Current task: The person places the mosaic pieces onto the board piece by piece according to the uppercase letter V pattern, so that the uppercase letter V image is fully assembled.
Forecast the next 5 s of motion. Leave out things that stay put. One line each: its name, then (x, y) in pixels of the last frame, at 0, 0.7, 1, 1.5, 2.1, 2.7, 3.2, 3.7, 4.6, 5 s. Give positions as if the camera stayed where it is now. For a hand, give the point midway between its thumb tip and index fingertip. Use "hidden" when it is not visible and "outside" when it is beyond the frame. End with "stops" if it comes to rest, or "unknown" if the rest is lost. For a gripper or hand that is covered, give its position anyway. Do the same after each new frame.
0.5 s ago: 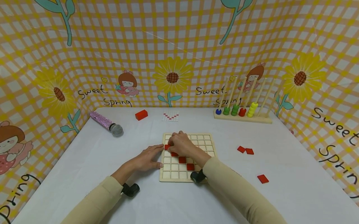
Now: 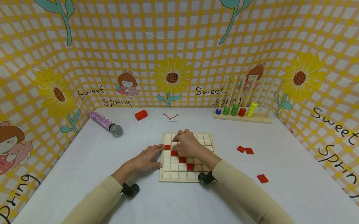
right hand: (183, 145) (201, 146) (212, 147) (230, 153) (249, 162) (262, 171) (268, 178) (270, 179) (269, 179) (265, 176)

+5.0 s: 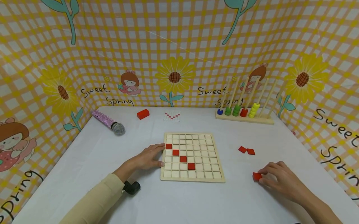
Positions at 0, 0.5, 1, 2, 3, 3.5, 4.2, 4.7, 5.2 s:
red square mosaic tile: (257, 177) (243, 170) (230, 165) (207, 160) (199, 159) stops
right hand: (266, 177) (253, 171) (240, 165) (216, 161) (209, 160) (208, 159) (214, 156) (231, 151) (244, 150)

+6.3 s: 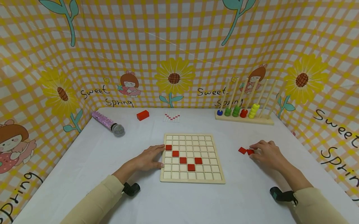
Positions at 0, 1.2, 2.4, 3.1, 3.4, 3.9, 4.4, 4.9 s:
red square mosaic tile: (251, 152) (251, 152) (236, 154) (217, 157) (212, 156) (207, 154) stops
right hand: (257, 151) (259, 153) (246, 155) (227, 157) (221, 156) (217, 154) stops

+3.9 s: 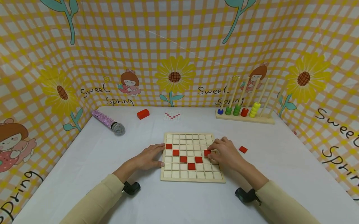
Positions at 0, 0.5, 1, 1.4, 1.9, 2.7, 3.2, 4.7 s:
right hand: (217, 153) (216, 153) (215, 153) (215, 153) (215, 152) (233, 147) (243, 147) (254, 149)

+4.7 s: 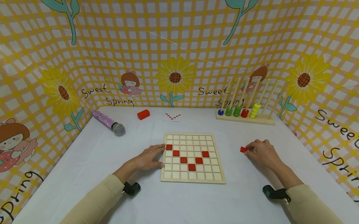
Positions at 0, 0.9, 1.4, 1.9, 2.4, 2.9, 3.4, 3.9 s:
red square mosaic tile: (244, 149) (240, 149) (229, 147) (219, 147) (214, 147) (212, 147) (211, 148) hidden
right hand: (254, 150) (251, 150) (240, 148) (231, 147) (226, 147) (223, 147) (222, 148) unknown

